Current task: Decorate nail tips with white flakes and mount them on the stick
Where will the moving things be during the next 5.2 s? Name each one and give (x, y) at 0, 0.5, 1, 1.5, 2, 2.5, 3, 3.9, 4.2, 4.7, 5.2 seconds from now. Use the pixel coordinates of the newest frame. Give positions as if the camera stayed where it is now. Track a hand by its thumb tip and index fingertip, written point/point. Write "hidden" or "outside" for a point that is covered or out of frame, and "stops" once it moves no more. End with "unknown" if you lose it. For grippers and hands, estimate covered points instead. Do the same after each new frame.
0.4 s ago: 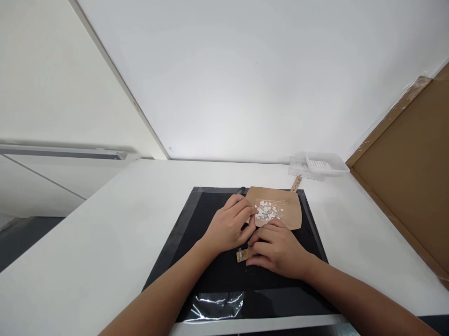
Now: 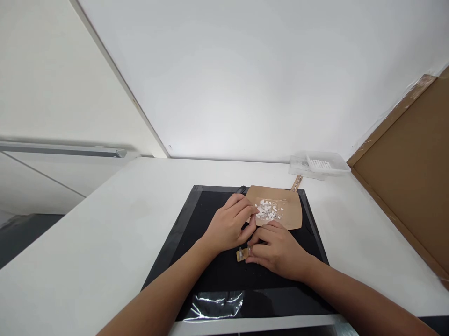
white slotted plastic basket: (328, 163) (328, 163) (328, 163) (328, 163) (328, 163) (328, 163) (328, 163) (328, 163) (323, 164) (338, 166) (362, 179)
left hand: (252, 215)/(258, 215) (253, 215)/(259, 214) (254, 214)/(259, 214) (251, 210)/(258, 206) (241, 203)/(250, 184) (246, 206)/(248, 190) (243, 208)/(245, 196) (241, 203)/(238, 195) (242, 201)/(238, 194) (245, 203)/(240, 195) (245, 205)/(241, 196)
right hand: (245, 260)/(254, 256) (243, 258)/(254, 255) (245, 258)/(255, 255) (255, 254)/(260, 249) (310, 191)/(304, 194) (305, 196)/(301, 190) (306, 198)/(306, 186) (322, 183)/(323, 170) (325, 172)/(323, 159) (331, 169)/(328, 166) (341, 175)/(341, 172)

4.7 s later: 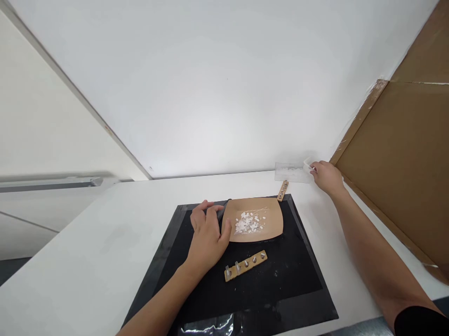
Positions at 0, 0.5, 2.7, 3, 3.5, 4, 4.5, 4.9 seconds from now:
white slotted plastic basket: (319, 168) (343, 177) (338, 180) stops
clear hinged nail tip box: (292, 172) (292, 172) (253, 199) (242, 218) (237, 212) (239, 215) (242, 230) (243, 231)
right hand: (314, 171)/(311, 169) (324, 175)/(324, 172) (266, 222)/(273, 184) (260, 238)/(262, 195) (280, 211)/(276, 207) (278, 243)/(274, 221) (265, 227)/(251, 211) (269, 225)/(256, 212)

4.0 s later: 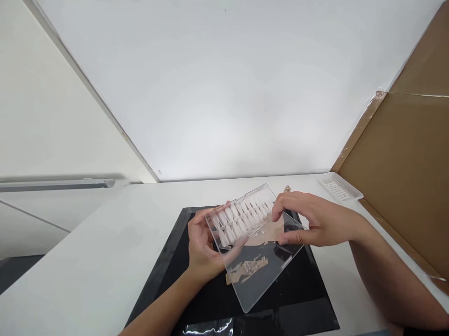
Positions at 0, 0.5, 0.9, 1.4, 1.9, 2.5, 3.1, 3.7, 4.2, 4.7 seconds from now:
clear hinged nail tip box: (243, 217) (247, 233) (248, 234) (248, 234) (247, 231) (247, 231) (245, 226) (245, 226) (247, 231) (248, 232)
left hand: (243, 239)/(215, 213) (250, 249)/(224, 219) (249, 250)/(225, 219) (248, 251)/(223, 218) (247, 249)/(222, 216) (247, 249)/(224, 216) (246, 246)/(220, 215) (246, 246)/(219, 215) (247, 250)/(221, 217) (248, 251)/(221, 218)
right hand: (280, 245)/(276, 224) (268, 231)/(255, 215) (271, 229)/(259, 216) (271, 225)/(258, 212) (275, 225)/(270, 222) (267, 217)/(261, 209) (286, 238)/(285, 239) (286, 211)/(276, 215) (284, 212)/(279, 222) (273, 218)/(274, 217)

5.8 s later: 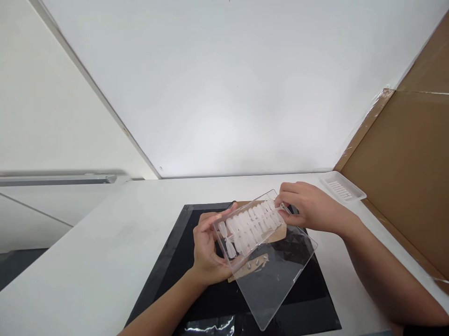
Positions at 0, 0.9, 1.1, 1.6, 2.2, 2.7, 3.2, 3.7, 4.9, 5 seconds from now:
clear hinged nail tip box: (248, 230) (202, 196) (201, 195) (209, 195) (207, 195) (208, 194) (205, 198) stops
strip of translucent nail tips: (248, 218) (295, 171) (294, 171) (290, 177) (290, 194) (288, 204) (269, 237) (302, 205) (293, 211) (292, 209)
left hand: (248, 247)/(224, 216) (210, 201)/(180, 198) (209, 202)/(177, 194) (219, 207)/(196, 202) (209, 202)/(189, 198) (210, 203)/(195, 198) (239, 228)/(242, 209) (235, 223)/(247, 220) (235, 226)/(239, 211) (234, 225)/(239, 214)
right hand: (284, 210)/(280, 210) (316, 178)/(316, 177) (315, 179)/(315, 178) (313, 184)/(315, 183) (311, 190)/(314, 190) (310, 200)/(312, 200) (293, 226)/(292, 225) (321, 213)/(323, 212) (293, 210)/(293, 212) (284, 213)/(286, 216)

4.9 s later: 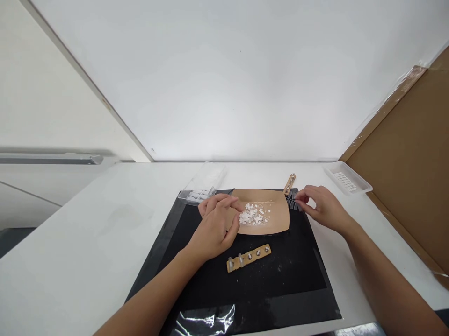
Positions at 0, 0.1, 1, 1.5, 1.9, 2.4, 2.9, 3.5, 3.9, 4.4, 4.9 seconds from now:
single translucent nail tip: hidden hidden hidden hidden (261, 205) (246, 209) (244, 205) (252, 216) (254, 223) (256, 225) (287, 192)
left hand: (234, 216)/(239, 201) (234, 215)/(239, 203) (235, 209)/(231, 204) (234, 211)/(232, 205) (235, 212)/(235, 207) (244, 215)/(246, 214) (241, 213)/(246, 203) (246, 219)/(247, 216) (251, 224)/(253, 225) (252, 225)/(257, 226) (227, 202)/(230, 202)
right hand: (298, 201)/(297, 203) (287, 204)/(289, 207) (265, 207)/(266, 208) (265, 212)/(267, 211) (261, 205)/(264, 208) (247, 211)/(253, 214) (273, 195)/(266, 194) (259, 221)/(255, 214) (256, 227)/(252, 224) (260, 226)/(258, 228) (291, 187)/(290, 188)

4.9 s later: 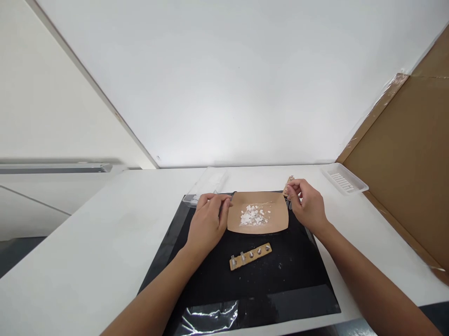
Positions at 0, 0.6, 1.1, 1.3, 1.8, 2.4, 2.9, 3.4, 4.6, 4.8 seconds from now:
single translucent nail tip: (285, 192) (294, 183) (291, 184) (291, 184) (287, 185) (259, 209) (261, 209) stops
black nail file: hidden hidden hidden hidden (222, 191) (250, 201) (255, 205) (255, 207) stops
left hand: (229, 203)/(232, 203) (222, 206)/(221, 207) (219, 215)/(212, 225) (219, 216)/(211, 225) (215, 204)/(210, 210) (243, 213)/(244, 213) (247, 215)/(249, 220) (250, 219)/(253, 220) (250, 220)/(253, 222) (251, 220)/(252, 225)
right hand: (288, 187)/(287, 188) (298, 181)/(296, 180) (294, 184)/(293, 184) (293, 184)/(292, 186) (290, 187)/(289, 189) (263, 211)/(263, 215) (265, 209)/(265, 215) (264, 206)/(264, 211) stops

